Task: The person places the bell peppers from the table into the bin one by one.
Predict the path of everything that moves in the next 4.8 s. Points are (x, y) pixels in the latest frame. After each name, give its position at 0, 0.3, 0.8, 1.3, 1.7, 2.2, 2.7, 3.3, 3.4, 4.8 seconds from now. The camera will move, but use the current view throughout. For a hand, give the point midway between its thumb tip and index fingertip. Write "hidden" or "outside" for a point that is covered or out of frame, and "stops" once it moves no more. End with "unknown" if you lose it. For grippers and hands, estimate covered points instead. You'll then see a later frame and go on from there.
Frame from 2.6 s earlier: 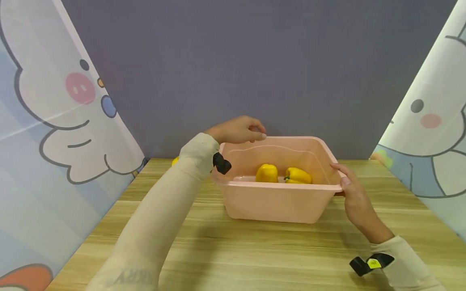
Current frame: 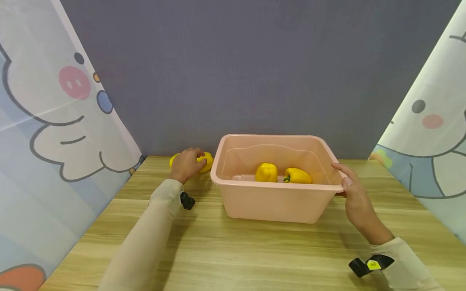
yellow bell pepper: (205, 162) (206, 162) (205, 161) (204, 162) (204, 162) (204, 162) (205, 161) (204, 163) (204, 163) (200, 172)
left hand: (202, 159) (203, 160) (203, 161) (200, 161) (200, 161) (200, 161) (200, 161) (200, 163) (200, 163) (195, 171)

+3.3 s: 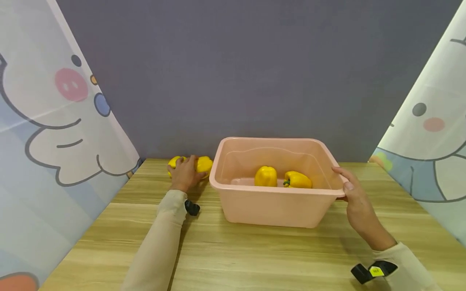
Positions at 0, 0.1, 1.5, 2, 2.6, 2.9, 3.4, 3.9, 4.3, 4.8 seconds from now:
yellow bell pepper: (202, 167) (202, 167) (198, 176) (198, 174) (198, 173) (196, 170) (194, 165) (195, 165) (196, 161) (197, 161)
left hand: (199, 167) (199, 166) (194, 174) (192, 172) (194, 169) (192, 164) (189, 157) (193, 159) (194, 154) (194, 151)

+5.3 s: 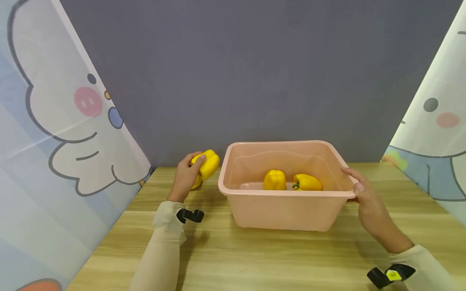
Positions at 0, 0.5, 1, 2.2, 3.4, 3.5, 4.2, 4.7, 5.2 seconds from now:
yellow bell pepper: (206, 164) (209, 161) (210, 158) (226, 156) (241, 164) (243, 165) (246, 155) (249, 147) (251, 145)
left hand: (201, 154) (203, 152) (201, 149) (219, 146) (239, 152) (241, 152) (248, 144) (253, 136) (255, 133)

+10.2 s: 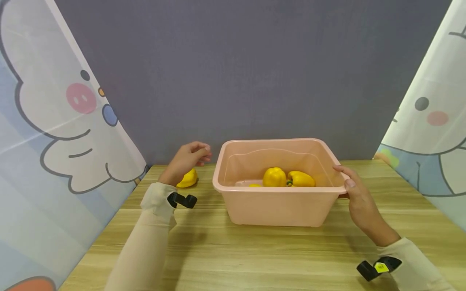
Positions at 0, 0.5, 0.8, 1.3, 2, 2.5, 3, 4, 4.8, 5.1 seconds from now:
left hand: (208, 149) (211, 155) (215, 159) (205, 162) (196, 168) (188, 170) (184, 173) (183, 175) stops

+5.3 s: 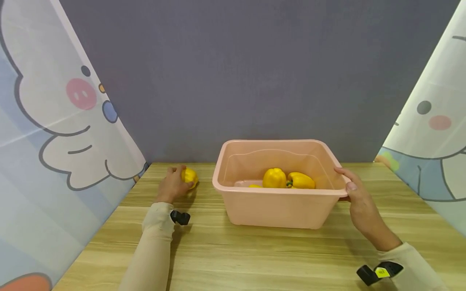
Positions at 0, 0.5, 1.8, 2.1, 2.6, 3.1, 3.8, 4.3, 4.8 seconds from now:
left hand: (185, 176) (187, 177) (186, 178) (186, 177) (188, 176) (189, 173) (190, 171) (191, 168) (191, 165)

